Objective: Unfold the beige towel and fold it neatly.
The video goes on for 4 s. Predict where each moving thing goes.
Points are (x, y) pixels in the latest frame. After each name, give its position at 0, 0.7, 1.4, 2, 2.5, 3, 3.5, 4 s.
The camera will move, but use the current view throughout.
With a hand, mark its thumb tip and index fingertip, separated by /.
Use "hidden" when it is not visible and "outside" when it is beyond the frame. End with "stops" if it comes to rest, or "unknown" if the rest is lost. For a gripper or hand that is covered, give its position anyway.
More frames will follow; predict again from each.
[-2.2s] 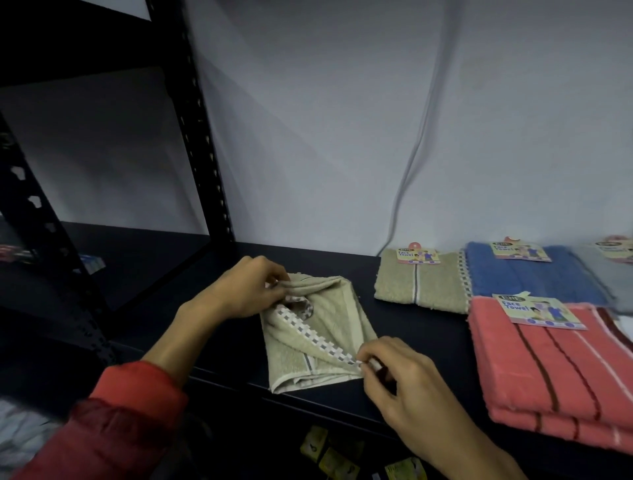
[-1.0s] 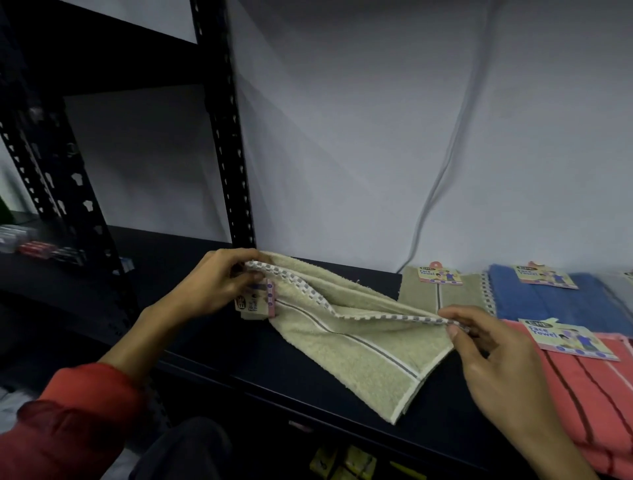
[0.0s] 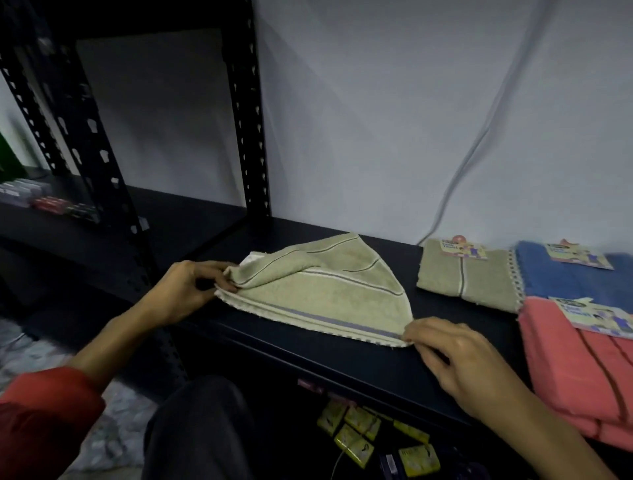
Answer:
beige face towel with checkered trim: (324, 292) (325, 292) (333, 293) (336, 295) (324, 303) (320, 304) stops
left hand: (223, 296)/(237, 294) (266, 317)/(271, 306) (275, 280)/(261, 255) (268, 278)/(262, 255) (247, 297)/(247, 286) (244, 304)/(251, 296) (241, 310)/(250, 297) (243, 307)/(247, 299)
right hand: (418, 357)/(402, 346) (400, 339)/(396, 336) (376, 252)/(365, 251) (352, 245)/(353, 240) (391, 310)/(397, 303) (397, 344)/(385, 321) (401, 352)/(393, 343) (400, 362)/(398, 360)

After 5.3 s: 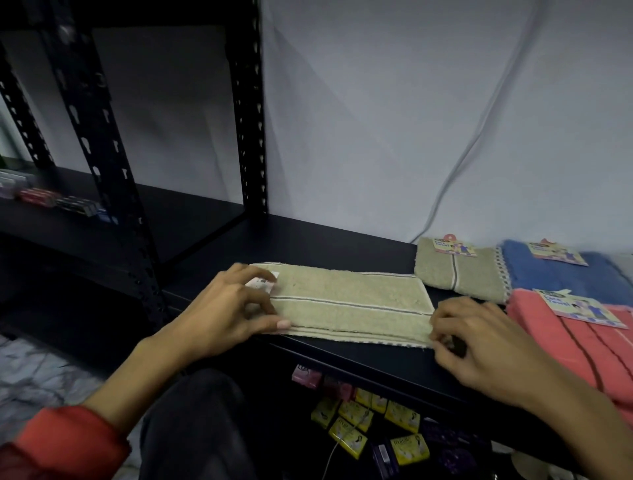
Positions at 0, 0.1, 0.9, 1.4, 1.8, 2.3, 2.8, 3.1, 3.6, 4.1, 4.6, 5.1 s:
beige face towel with checkered trim: (346, 306) (340, 305) (344, 315) (360, 315) (365, 310) (360, 306) (360, 317) (357, 318) (358, 320) (367, 316) (351, 297) (350, 299)
left hand: (286, 322)/(276, 318) (287, 282)/(285, 284) (297, 283)/(302, 263) (296, 280)/(292, 261) (323, 264)/(321, 229) (362, 287)/(348, 257) (342, 415)/(358, 356) (332, 404)/(348, 348) (339, 384)/(344, 343) (325, 304)/(331, 298) (331, 245)/(324, 254) (320, 253)/(316, 269)
right hand: (434, 347)/(445, 354) (407, 307)/(399, 313) (391, 307)/(402, 285) (317, 285)/(327, 263) (430, 314)/(431, 289) (436, 332)/(421, 323) (422, 385)/(412, 356) (417, 393)/(408, 364) (419, 346)/(411, 336) (415, 321)/(411, 310) (370, 246)/(377, 259) (366, 259)/(370, 270)

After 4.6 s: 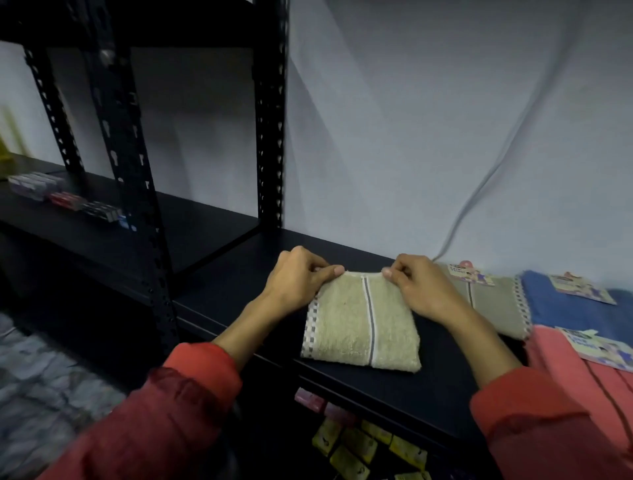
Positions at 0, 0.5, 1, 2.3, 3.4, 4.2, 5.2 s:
beige face towel with checkered trim: (361, 321) (359, 322) (357, 322) (361, 328) (380, 292) (379, 337) (384, 338)
left hand: (343, 266)/(335, 275) (332, 273)/(327, 289) (336, 277)/(328, 284) (355, 304)/(346, 279) (338, 235)/(362, 241) (361, 298)/(350, 282) (369, 305)/(352, 299)
right hand: (383, 269)/(390, 283) (378, 282)/(382, 293) (369, 268)/(364, 279) (377, 305)/(377, 284) (410, 335)/(407, 311) (406, 287)/(406, 281) (427, 338)/(429, 320)

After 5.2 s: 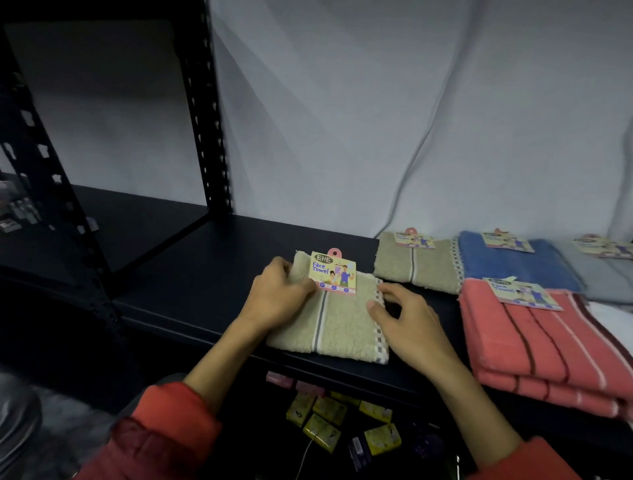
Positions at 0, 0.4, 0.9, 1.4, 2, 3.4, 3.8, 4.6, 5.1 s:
beige face towel with checkered trim: (331, 309) (354, 261) (419, 231) (417, 256) (388, 260) (361, 283) (361, 296) (286, 249) (224, 215)
beige face towel with checkered trim: (417, 260) (417, 260) (417, 260) (417, 260) (393, 277) (357, 312) (365, 338) (269, 275) (205, 237)
left hand: (315, 279)/(299, 275) (352, 219)/(352, 205) (400, 199)/(385, 185) (402, 227)/(392, 226) (370, 246)/(368, 231) (357, 261)/(335, 238) (378, 319)/(336, 250) (220, 272)/(207, 249) (219, 265)/(200, 241)
right hand: (370, 303)/(373, 286) (391, 261)/(381, 249) (451, 214)/(449, 204) (443, 243)/(457, 219) (416, 242)/(434, 249) (376, 266)/(394, 248) (384, 283)/(395, 261) (276, 260)/(302, 232) (210, 225)/(237, 208)

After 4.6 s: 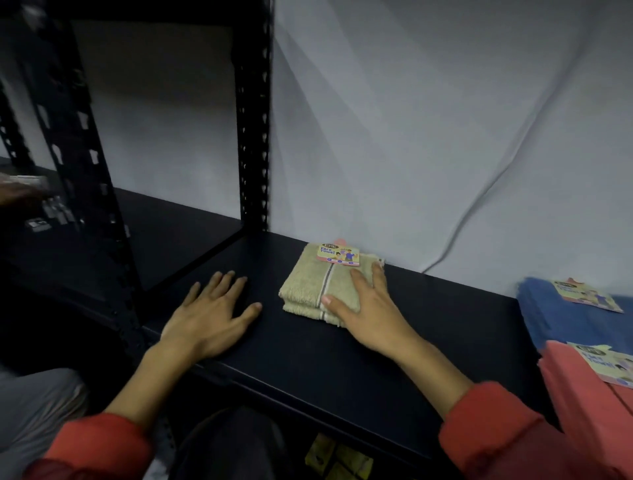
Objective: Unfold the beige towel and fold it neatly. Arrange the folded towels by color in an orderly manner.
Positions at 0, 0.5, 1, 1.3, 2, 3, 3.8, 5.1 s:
beige face towel with checkered trim: (329, 279) (260, 234) (259, 236) (264, 236) stops
beige face towel with checkered trim: (315, 312) (241, 258) (250, 259) (255, 262) stops
stack of coral striped towels: (593, 406) (593, 406) (593, 406) (593, 406) outside (487, 388) (499, 414) (335, 261)
left hand: (258, 302)/(244, 272) (259, 294)/(237, 263) (258, 295)/(236, 265) (259, 298)/(238, 271) (605, 395)/(560, 360) (471, 329)/(434, 289) (539, 454)/(461, 327) (316, 322)/(280, 284)
right hand: (324, 295)/(350, 263) (247, 245)/(276, 227) (274, 241)/(291, 221) (331, 309)/(338, 288) outside (554, 351)/(551, 319) (537, 394)/(546, 354) (339, 269)/(356, 247)

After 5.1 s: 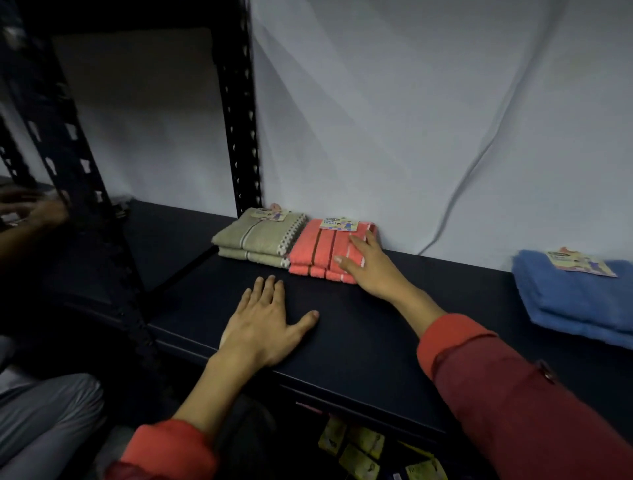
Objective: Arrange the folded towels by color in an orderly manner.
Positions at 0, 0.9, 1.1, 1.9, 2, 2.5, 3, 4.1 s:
stack of white towels: outside outside outside outside outside outside (632, 407) (616, 385)
left hand: (315, 309)/(279, 276) (317, 311)/(294, 283) (387, 339)/(363, 298) (498, 354)/(471, 312) (498, 355)/(470, 312) (499, 355)/(472, 312) (456, 281)/(467, 301) (514, 358)/(447, 291)
right hand: (335, 257)/(352, 235) (398, 308)/(402, 285) (483, 345)/(486, 318) outside outside outside (541, 336)/(543, 311) (514, 333)/(528, 306)

